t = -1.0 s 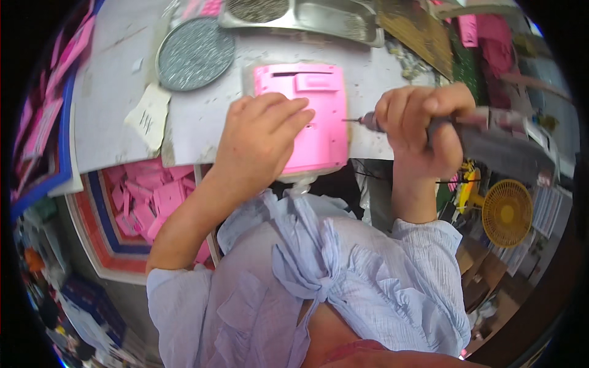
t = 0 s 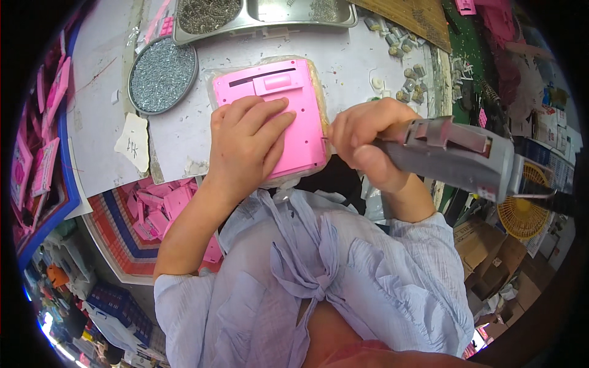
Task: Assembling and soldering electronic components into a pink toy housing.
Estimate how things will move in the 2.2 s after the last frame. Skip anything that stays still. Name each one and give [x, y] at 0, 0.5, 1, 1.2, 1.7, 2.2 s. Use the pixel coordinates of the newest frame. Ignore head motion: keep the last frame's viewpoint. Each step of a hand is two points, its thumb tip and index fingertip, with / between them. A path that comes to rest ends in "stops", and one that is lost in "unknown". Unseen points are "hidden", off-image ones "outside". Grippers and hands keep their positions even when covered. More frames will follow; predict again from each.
pink toy housing with slot: [274, 118] [123, 212] [108, 240] [108, 240] [108, 240] hidden
gray electric screwdriver: [437, 158] [535, 123] [478, 25] [479, 27] [471, 22] hidden
left hand: [278, 137]/[287, 113] [120, 217]/[115, 215] [75, 181]/[63, 185] unknown
right hand: [356, 154]/[361, 137] [515, 120]/[499, 79] [438, 12]/outside [436, 20]/[423, 4] [430, 17]/[420, 6] [343, 38]/[263, 43]

